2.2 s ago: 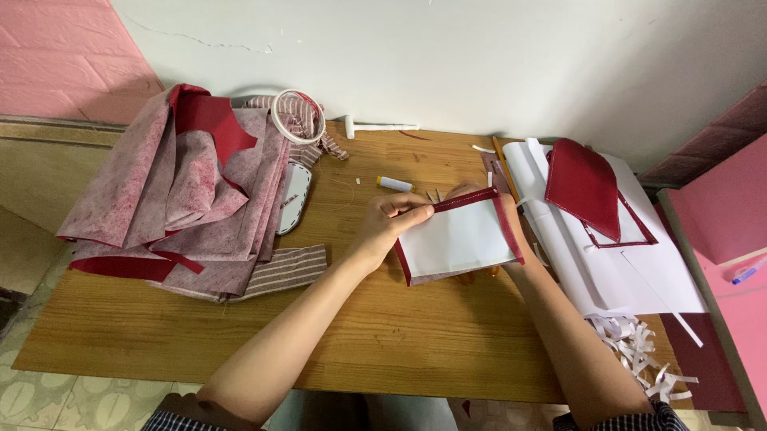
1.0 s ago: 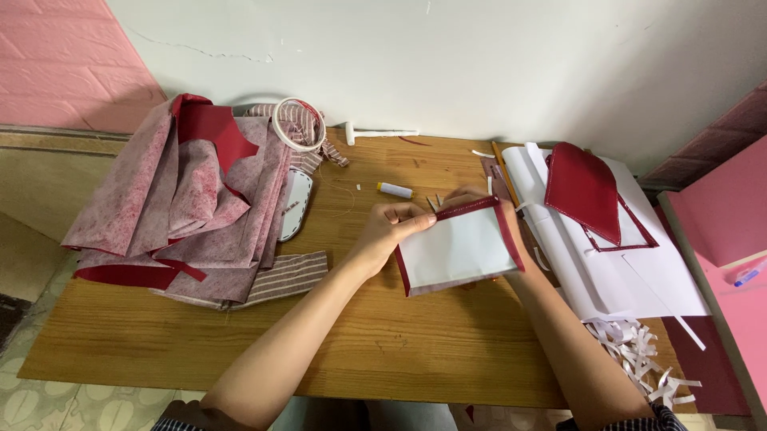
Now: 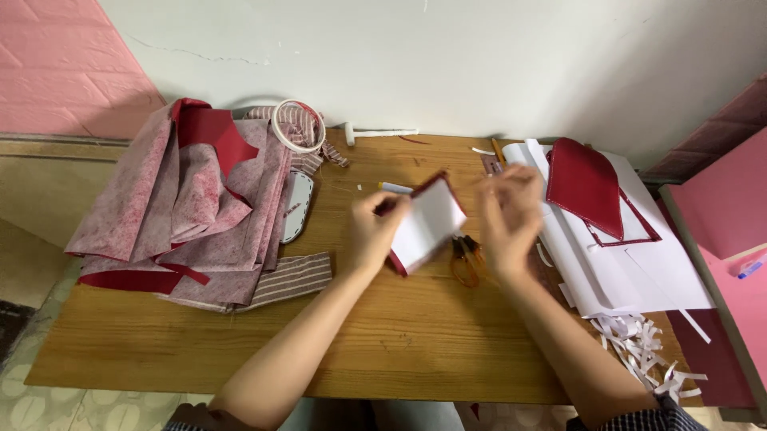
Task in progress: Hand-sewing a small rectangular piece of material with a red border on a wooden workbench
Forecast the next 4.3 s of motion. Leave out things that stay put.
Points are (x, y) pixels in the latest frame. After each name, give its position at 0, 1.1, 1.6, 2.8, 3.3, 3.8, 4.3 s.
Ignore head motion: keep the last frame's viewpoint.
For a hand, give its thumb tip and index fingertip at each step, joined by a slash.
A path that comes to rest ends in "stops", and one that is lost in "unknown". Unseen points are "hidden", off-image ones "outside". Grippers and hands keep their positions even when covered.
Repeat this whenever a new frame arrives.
white rectangular piece with red border: (423, 223) (435, 219) (435, 214) (440, 197) (440, 189) (431, 186) (407, 190)
left hand: (408, 206)/(410, 207) (427, 207)/(426, 197) (426, 209)/(428, 199) (424, 205)/(425, 201) (424, 206)/(433, 202) (421, 206)/(431, 205) (425, 210)/(436, 214)
right hand: (479, 182)/(475, 184) (435, 215)/(435, 208) (436, 212)/(433, 206) (433, 211)/(433, 212) (454, 207)/(448, 214) (447, 204)/(444, 199) (443, 216)/(442, 213)

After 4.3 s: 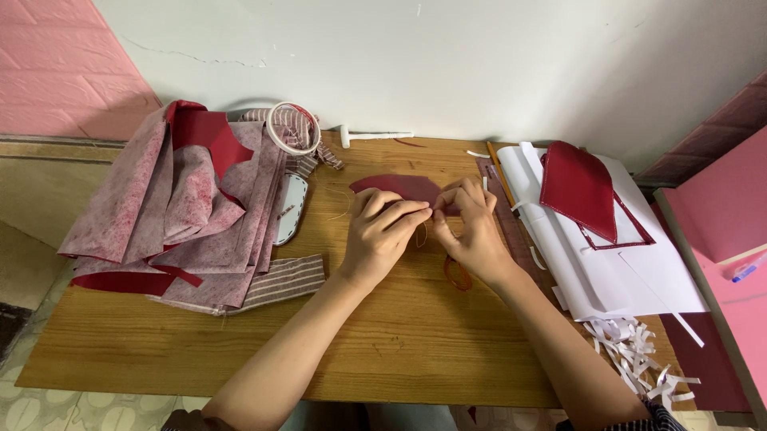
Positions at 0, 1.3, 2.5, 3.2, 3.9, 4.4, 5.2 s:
white rectangular piece with red border: (401, 189) (422, 199) (405, 190) (424, 215) (438, 234) (453, 249) (443, 234)
sewing needle with white thread: (433, 210) (427, 202) (404, 204) (425, 212) (428, 211) (440, 216) (635, 181)
left hand: (420, 210)/(431, 213) (415, 201)/(417, 199) (392, 187)/(392, 181) (419, 203)/(421, 203) (417, 205)/(420, 203) (436, 223)/(435, 215) (421, 213)/(422, 209)
right hand: (438, 215)/(437, 212) (431, 207)/(435, 204) (494, 173)/(484, 151) (422, 226)/(434, 203) (503, 173)/(448, 204) (448, 211)/(442, 212) (692, 190)/(684, 194)

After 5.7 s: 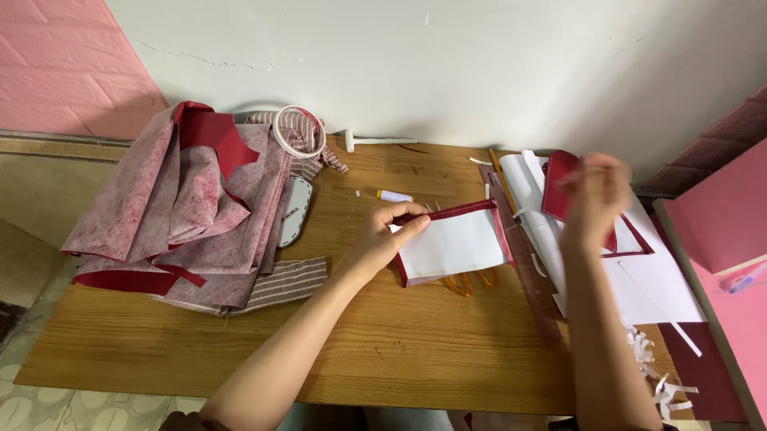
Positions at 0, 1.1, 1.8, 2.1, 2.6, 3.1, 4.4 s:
white rectangular piece with red border: (449, 243) (450, 254) (452, 264) (449, 262) (450, 260) (452, 254) (429, 235)
left hand: (427, 219)/(430, 222) (431, 228)/(436, 225) (433, 234)/(436, 233) (434, 233)/(437, 232) (430, 231)/(429, 231) (432, 232)/(431, 226) (421, 208)/(410, 203)
right hand: (586, 156)/(590, 159) (455, 224)/(445, 221) (450, 232)/(447, 225) (448, 234)/(442, 232) (443, 235)/(437, 230) (447, 233)/(440, 222) (479, 186)/(475, 185)

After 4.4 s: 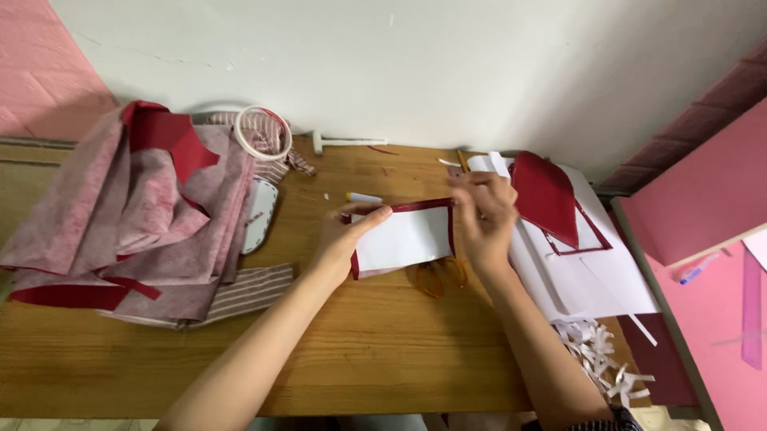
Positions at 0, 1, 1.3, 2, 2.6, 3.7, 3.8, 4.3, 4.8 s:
white rectangular piece with red border: (403, 237) (379, 212) (362, 200) (400, 229) (404, 213) (400, 215) (403, 219) (423, 251) (397, 221)
sewing needle with white thread: hidden (570, 178) (525, 187) (401, 209) (403, 211) (390, 208) (395, 214) (425, 219) (602, 174)
left hand: (394, 210)/(384, 204) (359, 196)/(356, 196) (337, 186)/(334, 185) (398, 212)/(393, 204) (398, 219)/(401, 216) (377, 199)/(377, 195) (378, 198)/(378, 195) (411, 222)/(408, 218) (374, 199)/(373, 194)
right hand: (451, 187)/(447, 186) (604, 186)/(604, 191) (577, 167)/(573, 167) (406, 219)/(403, 210) (410, 220)/(407, 213) (489, 185)/(472, 174) (496, 177)/(486, 170) (441, 212)/(431, 209) (632, 176)/(617, 177)

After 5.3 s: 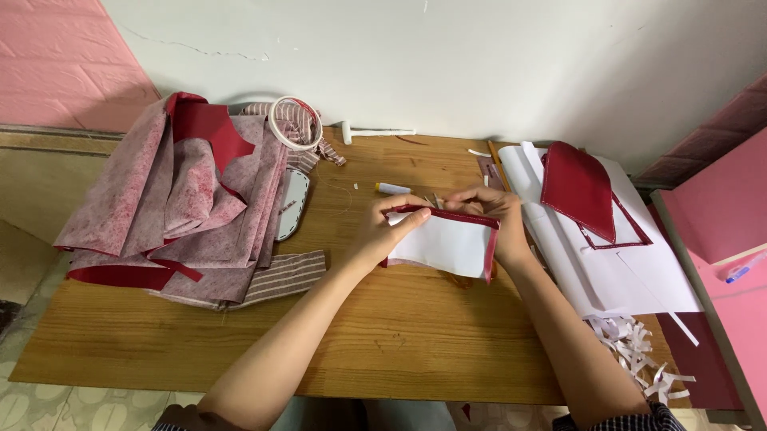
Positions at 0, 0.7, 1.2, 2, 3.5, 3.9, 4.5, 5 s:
white rectangular piece with red border: (440, 243) (440, 250) (437, 255) (441, 246) (419, 208) (428, 212) (428, 206) (424, 212)
sewing needle with white thread: (445, 201) (441, 213) (436, 214) hidden hidden (425, 197) stops
left hand: (431, 214)/(432, 207) (431, 219)/(432, 216) (432, 223)/(432, 221) (437, 217)/(433, 217) (408, 193)/(402, 189) (423, 198)/(421, 190) (426, 205)/(425, 184) (420, 200)/(419, 186)
right hand: (447, 204)/(449, 198) (441, 216)/(443, 216) (437, 220)/(441, 221) (445, 206)/(437, 209) (492, 185)/(480, 171) (427, 211)/(425, 201) (436, 210)/(431, 197) (435, 206)/(429, 198)

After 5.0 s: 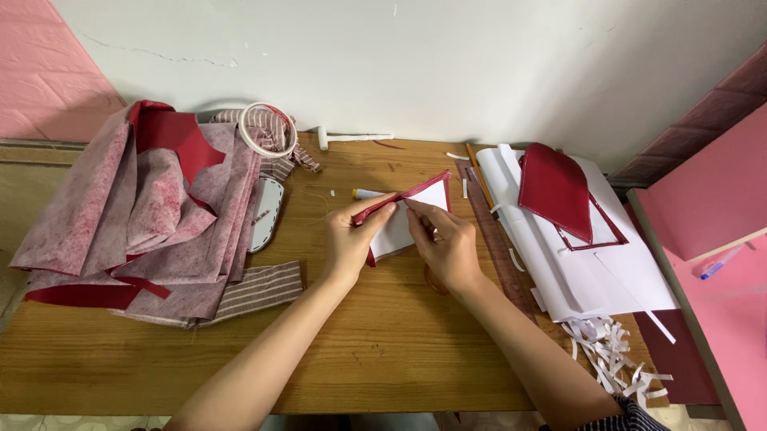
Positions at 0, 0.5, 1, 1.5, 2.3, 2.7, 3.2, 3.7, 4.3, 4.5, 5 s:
white rectangular piece with red border: (401, 219) (399, 218) (402, 218) (406, 216) (404, 213) (418, 253) (416, 231) (418, 251) (424, 250) (424, 254) (425, 283)
sewing needle with white thread: (403, 200) (403, 202) (403, 204) (409, 206) (396, 207) (414, 215) (641, 178) (444, 196) (423, 214) (423, 216) (422, 237)
left hand: (397, 207)/(395, 193) (396, 208)/(395, 197) (391, 215)/(397, 206) (396, 217)/(404, 211) (384, 198)/(380, 190) (412, 223)/(409, 215) (400, 210)/(399, 205) (404, 218)/(407, 214) (408, 220)/(413, 220) (410, 224)/(414, 222) (416, 241)/(421, 239)
right hand: (411, 213)/(405, 205) (411, 215)/(405, 206) (412, 216)/(406, 208) (411, 213)/(409, 210) (485, 175)/(466, 166) (419, 208)/(418, 216) (672, 179)/(663, 184) (444, 193)/(443, 191) (426, 218)/(428, 216) (426, 221)/(427, 219) (424, 235)/(425, 236)

